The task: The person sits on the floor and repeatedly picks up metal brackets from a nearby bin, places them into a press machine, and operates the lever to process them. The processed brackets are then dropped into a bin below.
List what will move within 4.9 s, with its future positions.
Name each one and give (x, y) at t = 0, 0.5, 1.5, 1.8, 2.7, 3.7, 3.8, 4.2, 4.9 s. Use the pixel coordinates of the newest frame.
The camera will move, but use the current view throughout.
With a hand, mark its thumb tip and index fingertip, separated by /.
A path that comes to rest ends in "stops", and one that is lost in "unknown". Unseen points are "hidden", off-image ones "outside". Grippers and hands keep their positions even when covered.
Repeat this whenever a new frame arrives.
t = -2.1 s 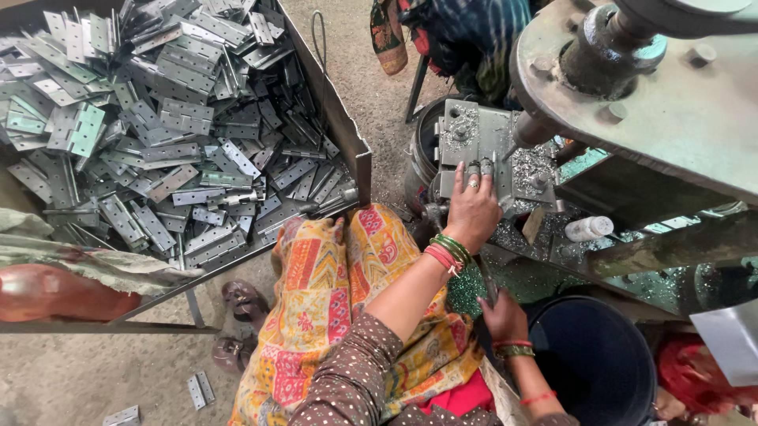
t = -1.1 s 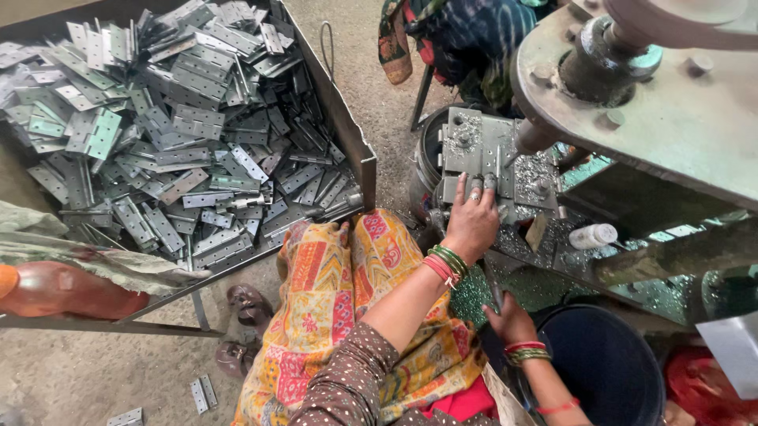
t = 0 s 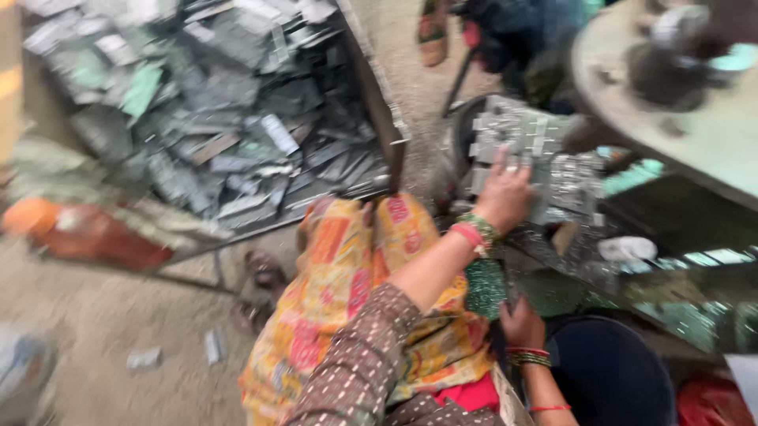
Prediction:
steel press lever handle: (510, 291) (541, 282) (535, 286) (527, 282) (522, 284) (507, 295) (510, 284) (513, 289) (511, 294)
steel hinge bracket: (525, 140) (543, 133) (543, 133) (543, 133) (543, 133) (543, 133) (543, 133) hidden hidden
steel hinge bracket: hidden hidden (279, 208) (432, 136) (534, 179) (531, 172) (534, 163) (534, 159) (540, 143)
left hand: (530, 191)/(530, 185) (345, 165)/(333, 165) (292, 218)/(288, 198) (426, 165)/(425, 153) (529, 209)/(522, 186) (523, 196)/(521, 180) (520, 202)/(517, 190) (525, 190)/(522, 182) (528, 177)/(527, 167)
right hand: (499, 302)/(511, 302) (519, 294)/(534, 304) (520, 296)/(532, 301) (514, 293)/(528, 300) (509, 296)/(528, 299) (499, 300)/(512, 301) (499, 296)/(509, 296) (506, 296)/(524, 306) (502, 299)/(518, 302)

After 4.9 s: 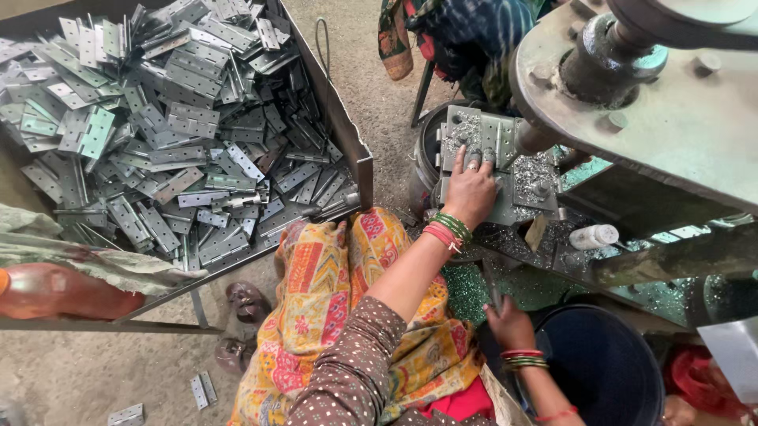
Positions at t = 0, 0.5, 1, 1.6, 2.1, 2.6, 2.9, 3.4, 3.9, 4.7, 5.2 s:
steel press lever handle: (495, 296) (502, 279) (506, 282) (503, 284) (491, 294) (503, 283) (501, 284) (496, 290) (505, 284) (501, 285) (509, 294)
steel hinge bracket: (495, 147) (493, 172) (507, 193) (479, 191) (493, 183) (495, 168) (495, 164) (497, 166) (495, 160) (496, 144) (502, 147)
left hand: (489, 181)/(487, 171) (490, 213)/(487, 210) (508, 209)/(509, 204) (483, 216)/(468, 192) (493, 208)/(486, 195) (505, 195)/(490, 183) (496, 201)/(488, 192) (494, 206)/(488, 188) (489, 202)/(485, 187) (494, 190)/(486, 180) (456, 209)/(452, 193)

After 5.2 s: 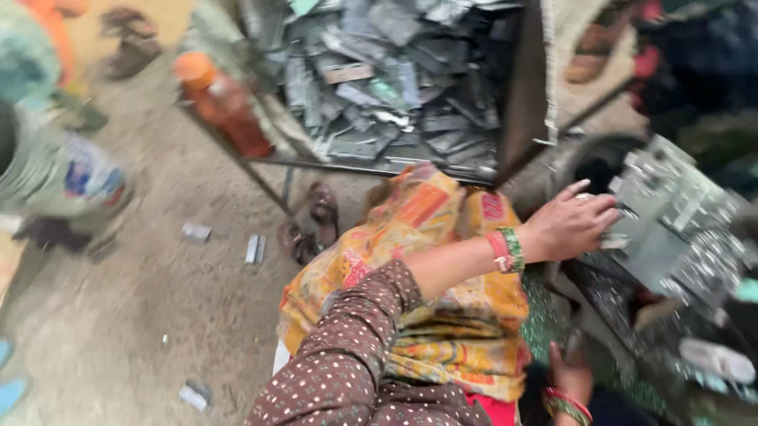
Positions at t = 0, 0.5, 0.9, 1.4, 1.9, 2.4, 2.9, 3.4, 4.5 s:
steel press lever handle: (572, 344) (595, 344) (594, 341) (596, 337) (596, 335) (595, 345) (596, 344) (602, 339) (678, 409)
steel hinge bracket: hidden hidden (328, 148) (557, 155) (638, 242) (640, 256) (655, 259) stops
left hand: (603, 235)/(610, 218) (340, 146)/(348, 138) (344, 164)/(345, 157) (558, 175)/(559, 175) (635, 266)/(641, 236) (603, 300)/(630, 268) (585, 209)/(595, 180) (572, 196)/(583, 168) (615, 264)/(630, 206)
right hand: (551, 343)/(563, 348) (567, 344)/(579, 361) (568, 345)/(581, 361) (568, 339)/(584, 351) (569, 337)/(581, 352) (569, 349)/(586, 356) (574, 352)/(593, 357) (582, 351)/(600, 355) (691, 377)/outside

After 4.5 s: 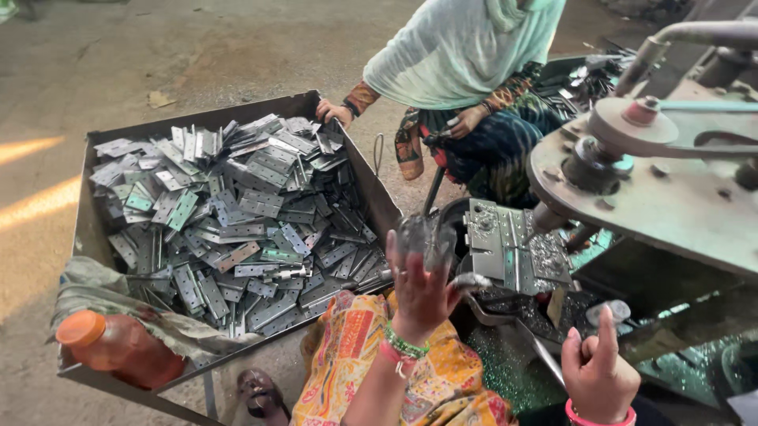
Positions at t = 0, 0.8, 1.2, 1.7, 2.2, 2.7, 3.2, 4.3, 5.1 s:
steel press lever handle: (548, 359) (548, 359) (548, 359) (552, 354) (539, 342) (535, 344) (533, 344) (525, 342) (505, 355)
steel hinge bracket: (518, 269) (518, 269) (518, 269) (518, 269) (518, 269) (518, 269) (518, 269) (508, 257) (503, 248)
left hand: (470, 286)/(448, 246) (445, 341)/(374, 326) (443, 344)/(376, 325) (442, 298)/(441, 257) (437, 310)/(443, 290) (434, 313)/(441, 294) (434, 306)/(442, 284) (503, 273)/(499, 256) (501, 272)/(496, 259)
right hand: (574, 333)/(611, 309) (669, 368)/(712, 409) (715, 375)/outside (554, 384)/(547, 332) (540, 364)/(553, 353) (539, 363)/(550, 359) (527, 363)/(540, 363) (516, 356)/(531, 332) (499, 370)/(513, 361)

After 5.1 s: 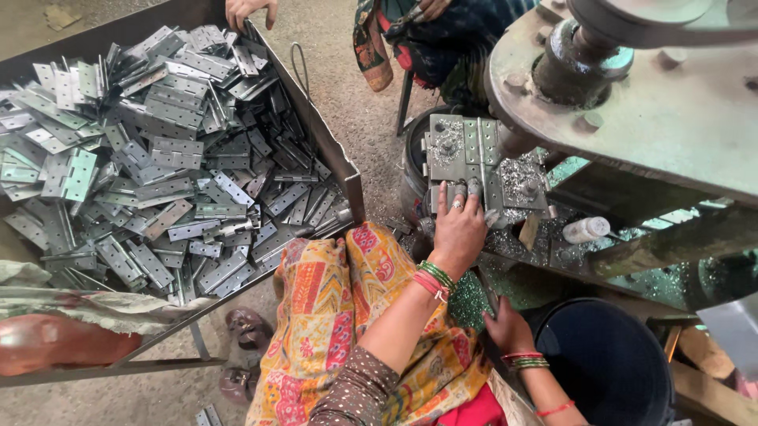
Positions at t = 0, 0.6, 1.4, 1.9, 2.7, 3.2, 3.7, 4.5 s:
steel press lever handle: (491, 297) (493, 292) (496, 301) (496, 292) (521, 289) (514, 289) (505, 288) (496, 303)
steel hinge bracket: (483, 186) (482, 169) (480, 166) (483, 142) (502, 197) (475, 194) (486, 189) (486, 175)
left hand: (481, 218)/(475, 202) (480, 212)/(473, 198) (477, 200)/(473, 187) (476, 187)/(473, 181) (512, 218)/(507, 212) (479, 217)/(458, 191) (486, 215)/(478, 200) (483, 206)/(479, 197)
right hand: (486, 310)/(501, 299) (489, 307)/(503, 299) (489, 308)/(506, 307) (490, 305)/(502, 303) (509, 289)/(525, 275) (506, 292)/(522, 280) (500, 300)/(517, 292) (491, 305)/(506, 303)

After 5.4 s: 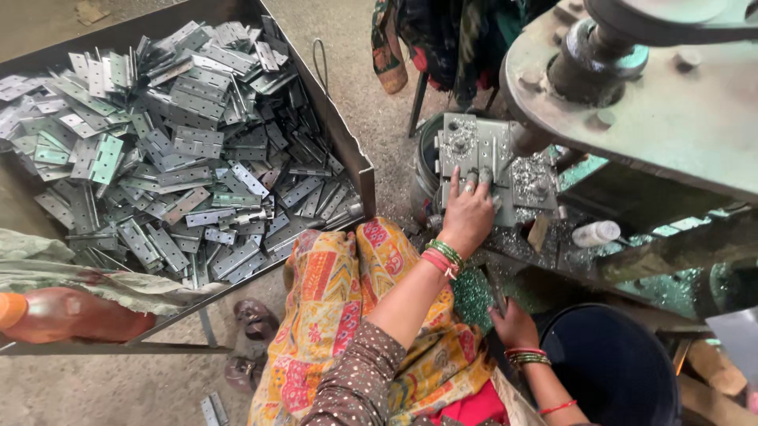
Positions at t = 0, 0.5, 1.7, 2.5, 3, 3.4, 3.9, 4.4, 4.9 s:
steel press lever handle: (499, 301) (491, 304) (521, 291) (511, 294) (505, 290) (502, 302) (486, 298) (491, 292) (486, 300)
steel hinge bracket: hidden hidden (219, 267) (447, 172) (488, 190) (495, 185) (480, 190) (486, 185) (479, 186)
left hand: (493, 201)/(484, 195) (491, 199)/(483, 189) (237, 272)/(228, 254) (445, 200)/(441, 167) (484, 221)/(481, 206) (493, 215)/(489, 205) (484, 210)/(476, 194) (480, 210)/(476, 200) (481, 201)/(479, 193)
right hand: (490, 307)/(504, 302) (487, 312)/(500, 310) (507, 309)/(523, 312) (499, 306)/(518, 309) (495, 304)/(517, 305) (493, 308)/(503, 303) (483, 312)/(495, 310) stops

